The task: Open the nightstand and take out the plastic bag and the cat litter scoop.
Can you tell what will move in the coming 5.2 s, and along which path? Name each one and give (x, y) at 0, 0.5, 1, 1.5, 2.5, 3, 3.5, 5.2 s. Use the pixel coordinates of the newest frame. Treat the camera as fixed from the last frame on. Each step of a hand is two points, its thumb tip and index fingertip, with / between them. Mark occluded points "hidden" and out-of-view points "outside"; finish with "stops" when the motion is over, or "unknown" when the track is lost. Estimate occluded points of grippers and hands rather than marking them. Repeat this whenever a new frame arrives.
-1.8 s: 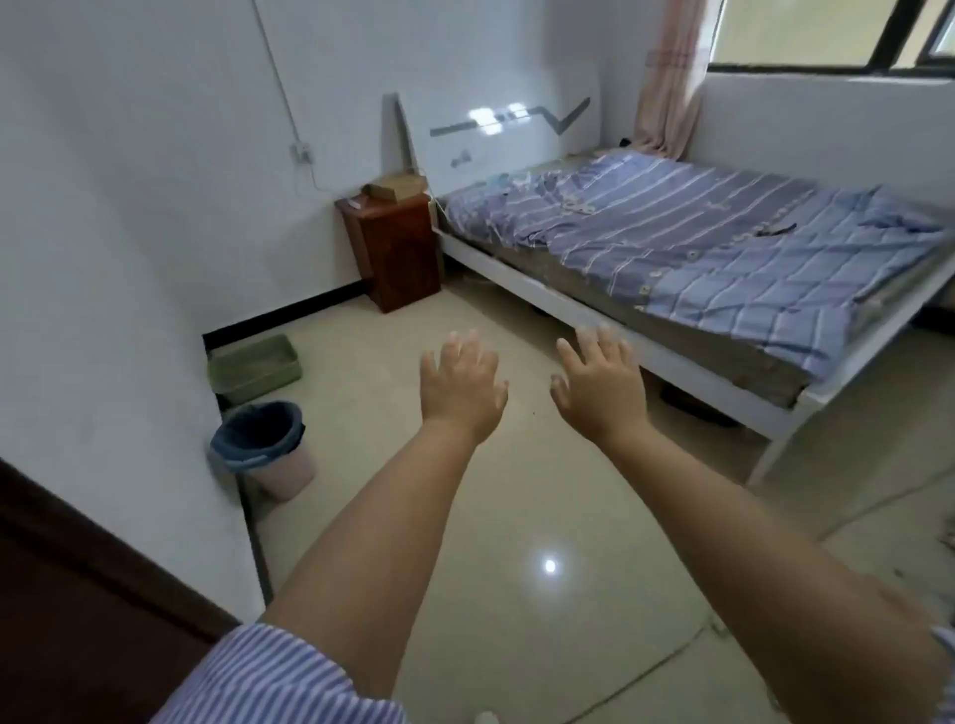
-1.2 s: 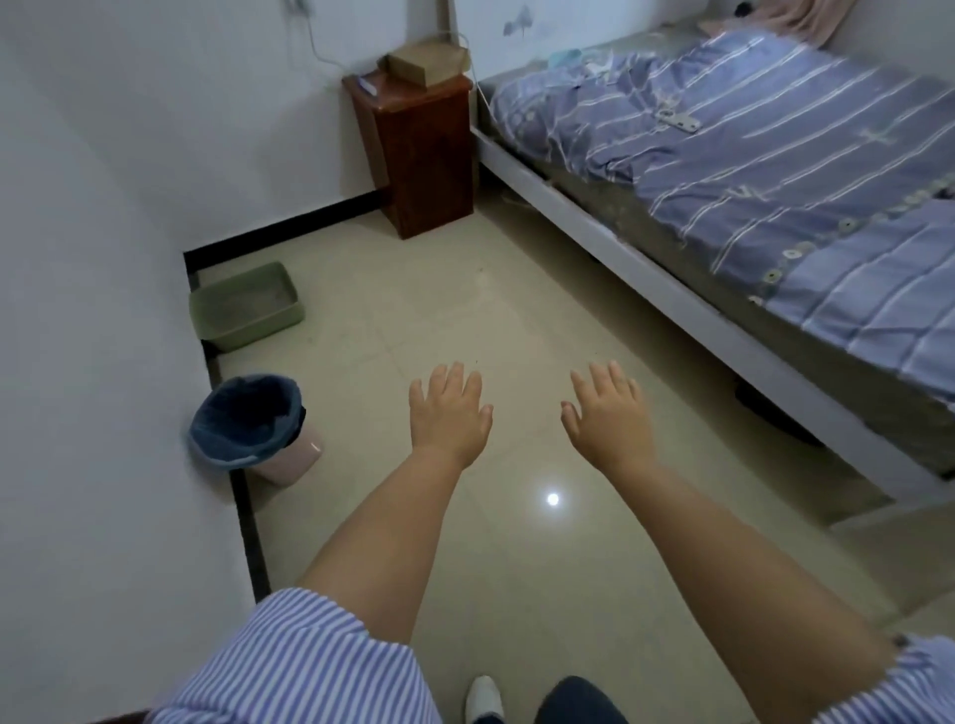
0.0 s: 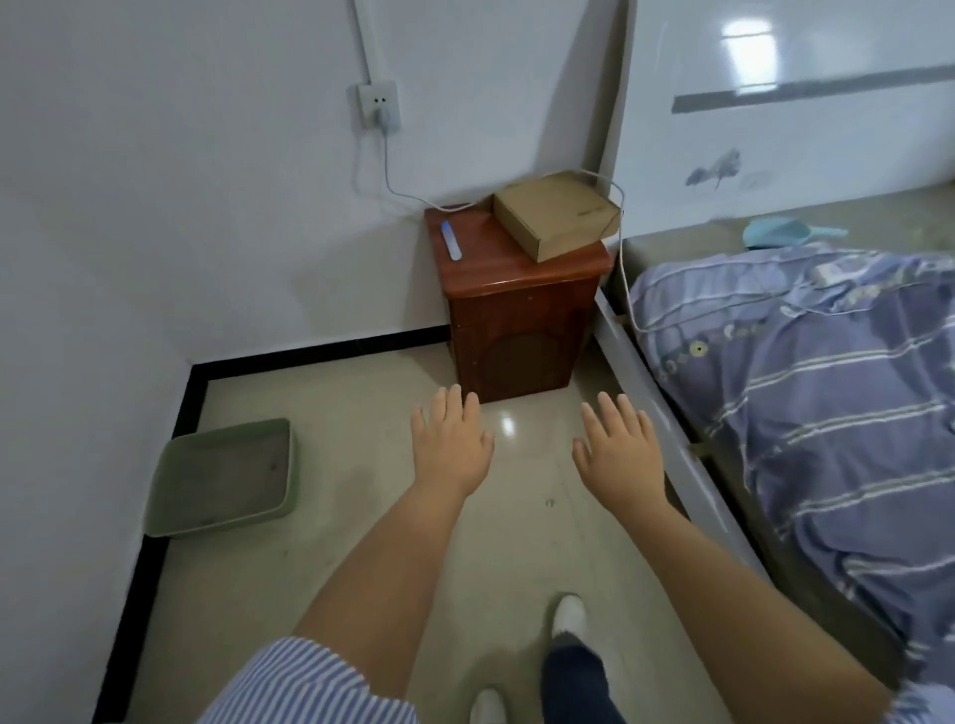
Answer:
reddish-brown wooden nightstand door: (522, 358) (522, 358) (522, 358) (529, 348) (532, 371) (596, 404) (617, 395) (562, 345)
left hand: (488, 421)/(470, 383) (471, 337)/(458, 332) (464, 337)/(454, 319) (461, 339)/(453, 325) (462, 370)/(472, 367) (562, 361)/(573, 347) (600, 364)/(611, 349) (456, 391)/(457, 387)
right hand: (574, 431)/(584, 395) (519, 336)/(523, 319) (498, 342)/(501, 332) (501, 345)/(499, 329) (509, 348)/(513, 342) (597, 393)/(604, 390) (650, 389)/(656, 392) (488, 339)/(497, 331)

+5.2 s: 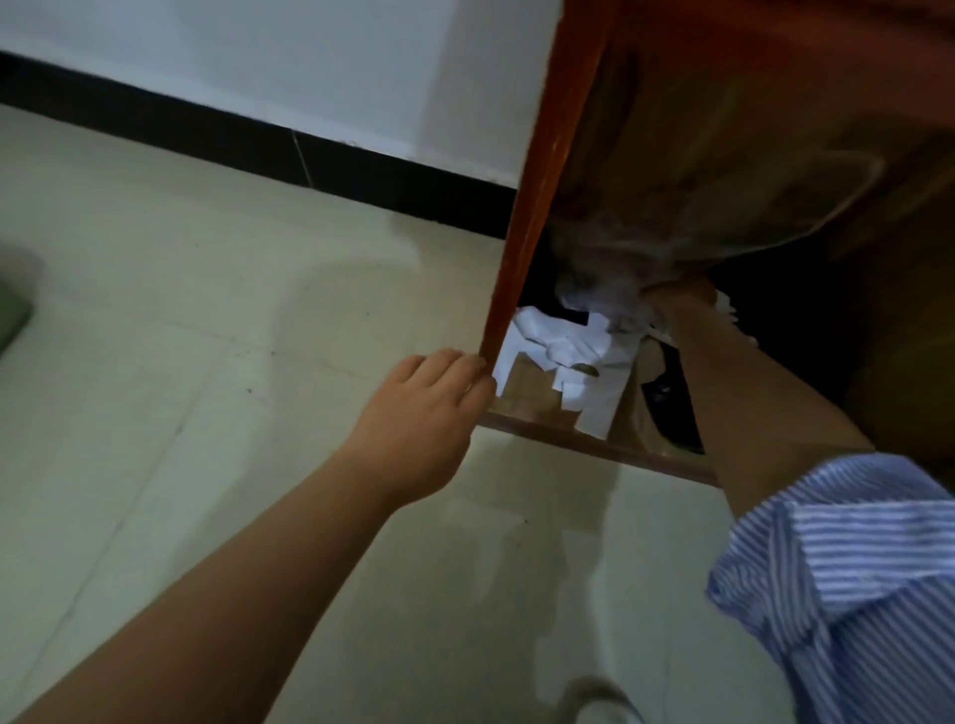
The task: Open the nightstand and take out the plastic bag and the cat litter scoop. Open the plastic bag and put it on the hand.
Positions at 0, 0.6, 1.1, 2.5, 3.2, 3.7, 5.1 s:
clear plastic bag with red print: (642, 261) (652, 434) (548, 459) outside outside stops
white slotted litter scoop: (727, 313) (727, 313) (692, 310) outside outside outside outside
left hand: (454, 413)/(470, 390) (605, 476)/(615, 390) (492, 423)/(501, 393) outside outside outside unknown
right hand: (637, 278)/(670, 266) (686, 494)/(677, 481) (614, 313)/(621, 312) outside outside (92, 392)/(93, 351) unknown

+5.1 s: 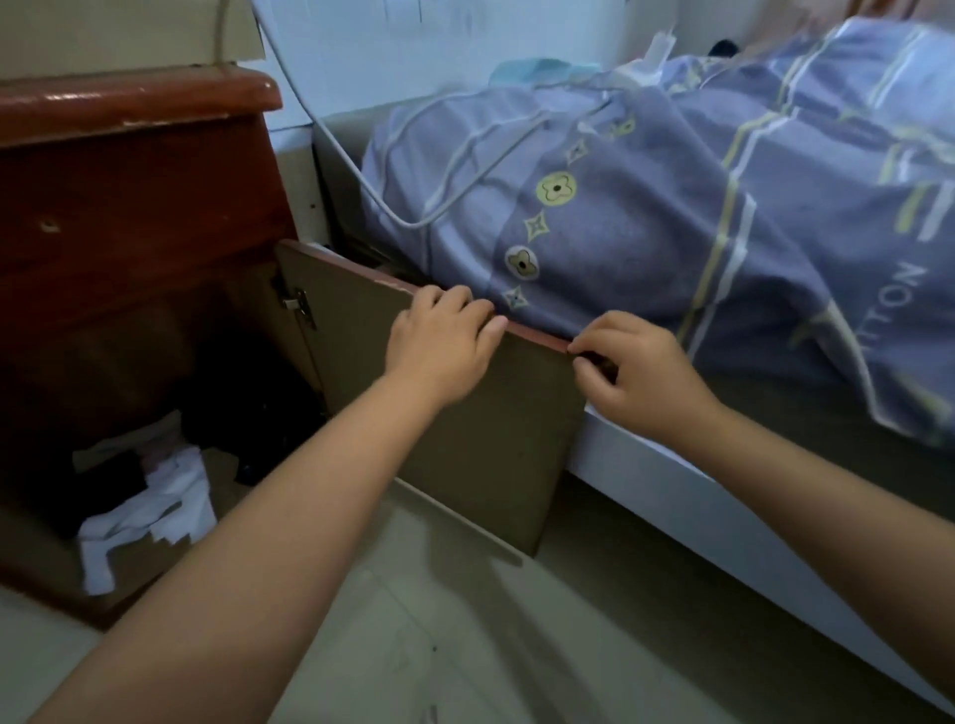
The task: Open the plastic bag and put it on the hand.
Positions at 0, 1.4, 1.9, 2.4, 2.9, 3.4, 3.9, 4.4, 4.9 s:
reddish-brown wooden nightstand door: (448, 411) outside hidden hidden hidden hidden hidden hidden hidden
left hand: (506, 312)/(487, 299) outside unknown
right hand: (576, 361)/(569, 359) outside unknown

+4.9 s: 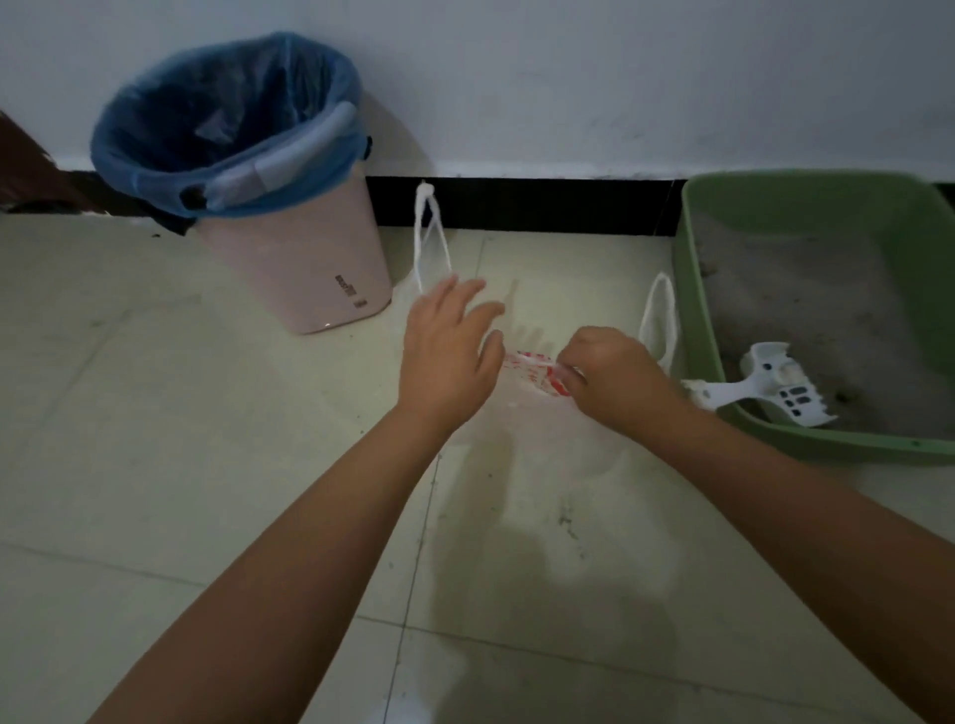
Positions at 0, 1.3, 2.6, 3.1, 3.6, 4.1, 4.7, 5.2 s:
clear plastic bag with red print: (537, 396) (515, 385) (559, 359) (463, 355) (488, 383) (551, 390) (538, 362) (569, 369)
left hand: (498, 322)/(495, 310) (455, 328)/(463, 339) (500, 420)/(478, 409) (394, 310)/(412, 303) (402, 322)/(410, 332) (448, 403)/(475, 409) (391, 313)/(425, 331) (465, 379)/(476, 422)
right hand: (551, 362)/(562, 365) (587, 425)/(587, 341) (712, 277)/(674, 279) (602, 429)/(626, 434) (557, 400)/(577, 414) (633, 309)/(595, 315) (694, 308)/(639, 287) (652, 324)/(626, 286)

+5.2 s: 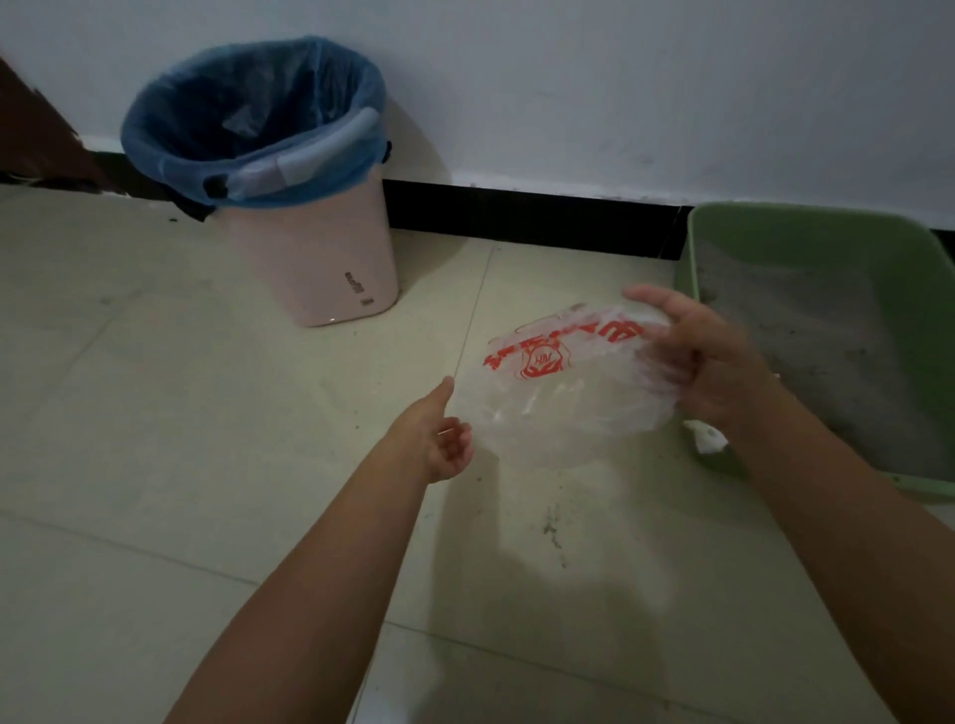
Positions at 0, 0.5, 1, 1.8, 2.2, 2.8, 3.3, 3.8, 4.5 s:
clear plastic bag with red print: (564, 381) (584, 393) (574, 343) (580, 305) (563, 371) (595, 407) (565, 411) (564, 360) (568, 356)
left hand: (462, 383)/(470, 425) (518, 431)/(522, 460) (485, 363)/(487, 360) (470, 354)/(465, 351) (446, 369)/(430, 401) (536, 428)/(507, 383) (485, 356)/(504, 362) (442, 322)/(472, 348) (512, 345)/(490, 325)
right hand: (645, 341)/(622, 303) (691, 352)/(643, 311) (684, 336)/(678, 339) (708, 317)/(680, 309) (682, 336)/(715, 355) (648, 325)/(660, 364) (686, 304)/(704, 337) (731, 328)/(682, 298) (623, 356)/(639, 330)

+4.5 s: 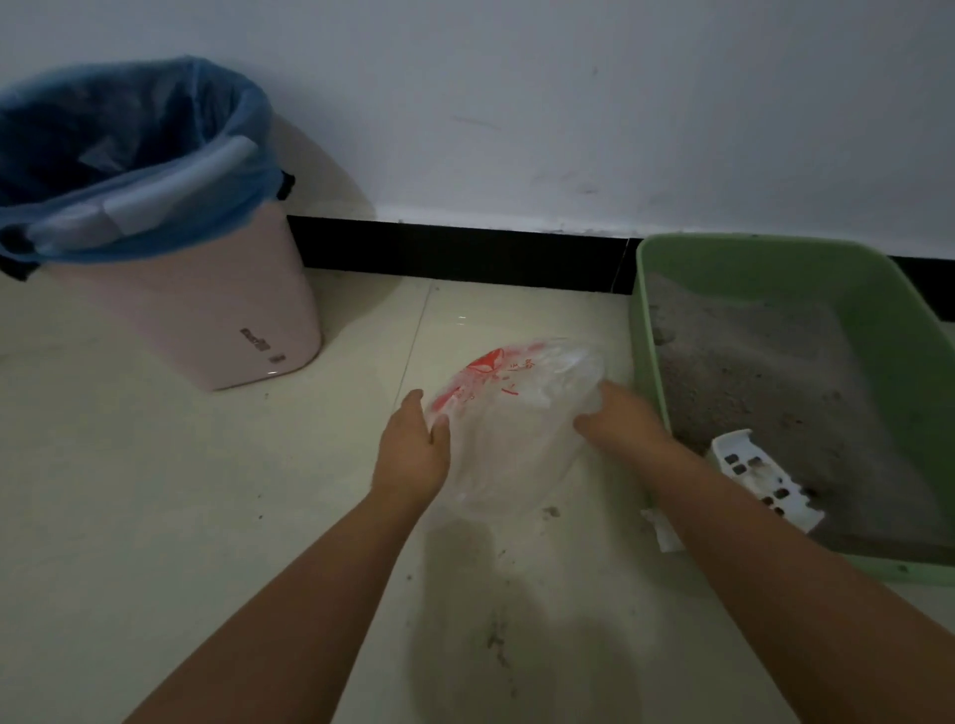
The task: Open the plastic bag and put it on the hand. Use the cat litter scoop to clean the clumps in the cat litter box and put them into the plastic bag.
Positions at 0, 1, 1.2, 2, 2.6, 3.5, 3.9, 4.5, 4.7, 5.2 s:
clear plastic bag with red print: (510, 418) (535, 392) (535, 392) (535, 392) (535, 392) (535, 392) (535, 392) (535, 392) (543, 434) (502, 434)
white slotted litter scoop: (758, 481) (814, 504) (840, 518) (927, 524) (837, 496) (809, 418) (818, 396) (777, 403) (705, 385) (572, 396)
green cat litter box: (798, 400) (798, 400) (810, 396) (775, 396) (779, 396) (787, 391) (801, 394) (820, 388) stops
gray-brown litter clumps: hidden hidden hidden hidden hidden (809, 397) (822, 386) (782, 394) (710, 380) (572, 386)
left hand: (439, 412)/(416, 386) (691, 410)/(675, 384) (698, 415)/(681, 398) (685, 418)/(654, 428) (686, 427)/(663, 430) (679, 423)/(660, 429) (677, 426)/(658, 431) (650, 383)/(636, 361) (539, 399)/(520, 356) (466, 360)/(468, 380)
right hand: (573, 418)/(591, 382) (786, 568)/(791, 562) (950, 582)/(860, 497) outside (901, 505)/(879, 486) (923, 489)/(918, 460) (911, 470)/(913, 444) (879, 470)/(877, 440) (812, 446)/(794, 419) (648, 406)/(642, 410)

